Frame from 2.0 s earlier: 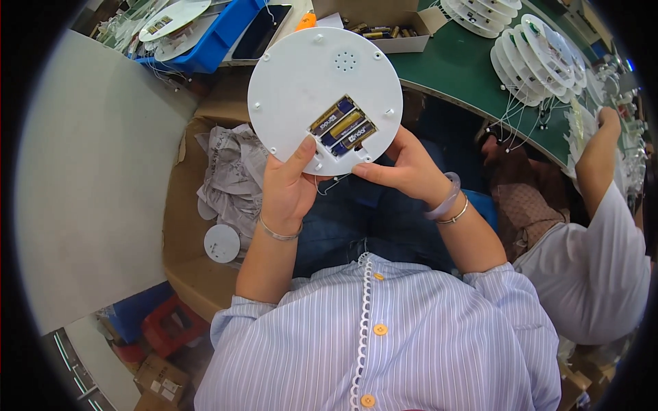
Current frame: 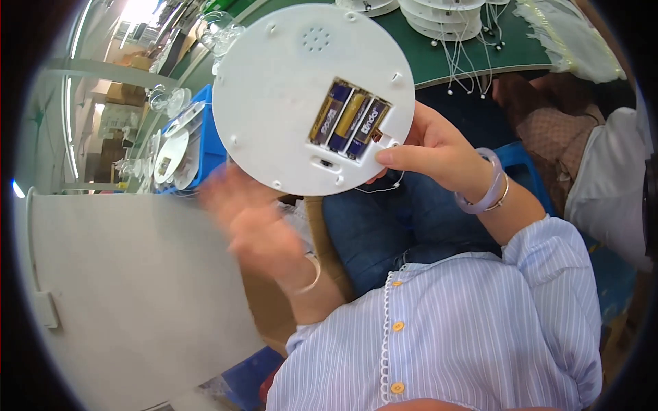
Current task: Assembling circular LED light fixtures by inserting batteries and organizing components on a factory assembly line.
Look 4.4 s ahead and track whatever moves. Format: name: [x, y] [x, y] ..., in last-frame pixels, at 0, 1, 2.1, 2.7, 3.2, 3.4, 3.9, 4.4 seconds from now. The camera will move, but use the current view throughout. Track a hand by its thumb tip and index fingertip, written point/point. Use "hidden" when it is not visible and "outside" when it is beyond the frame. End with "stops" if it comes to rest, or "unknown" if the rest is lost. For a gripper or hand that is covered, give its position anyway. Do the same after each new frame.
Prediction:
round white LED light base with batteries: [314, 100] [328, 134] [325, 145] [324, 156] [278, 186] [271, 194] [272, 196] [279, 189]
left hand: [227, 244]/[218, 190] [356, 169]/[326, 148] [361, 176]/[330, 155] [361, 179]/[327, 157] [288, 212]/[290, 188] [285, 219]/[284, 194] [293, 223]/[285, 203] [293, 224]/[286, 200]
right hand: [385, 159]/[359, 105] [391, 111]/[369, 91] [386, 107]/[364, 94] [383, 113]/[358, 97] [328, 171]/[317, 131] [326, 181]/[304, 140] [324, 184]/[281, 172] [312, 173]/[279, 107]

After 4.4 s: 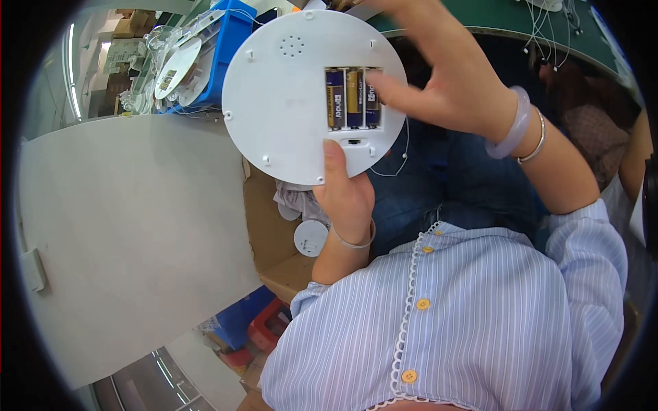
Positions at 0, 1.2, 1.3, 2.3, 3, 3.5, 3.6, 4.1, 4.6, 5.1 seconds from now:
round white LED light base with batteries: [315, 98] [402, 107] [401, 108] [384, 124] [455, 138] [462, 137] [459, 139] [450, 172] [463, 172] [459, 170]
left hand: [328, 143]/[320, 113] [405, 132]/[392, 113] [407, 133]/[393, 114] [394, 148]/[380, 124] [432, 149]/[397, 127] [453, 154]/[457, 145] [448, 157]/[452, 146] [441, 142]/[450, 161] [445, 135]/[458, 163] [432, 123]/[453, 151]
right hand: [385, 66]/outside [438, 130]/[432, 115] [440, 130]/[433, 115] [429, 137]/[426, 127] [477, 144]/[472, 131] [489, 144]/[484, 131] [502, 132]/[504, 111] [454, 161]/[449, 126] [452, 155]/[453, 148] [453, 147]/[451, 110]

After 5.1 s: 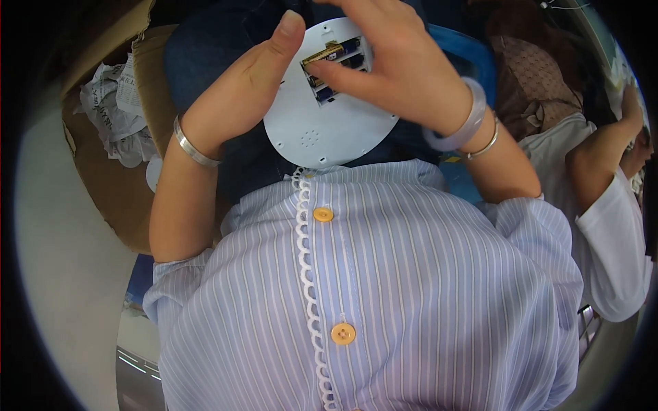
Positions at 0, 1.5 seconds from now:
round white LED light base with batteries: [332, 97] [225, 144]
left hand: [282, 16]/[323, 55] [222, 93]/[244, 94]

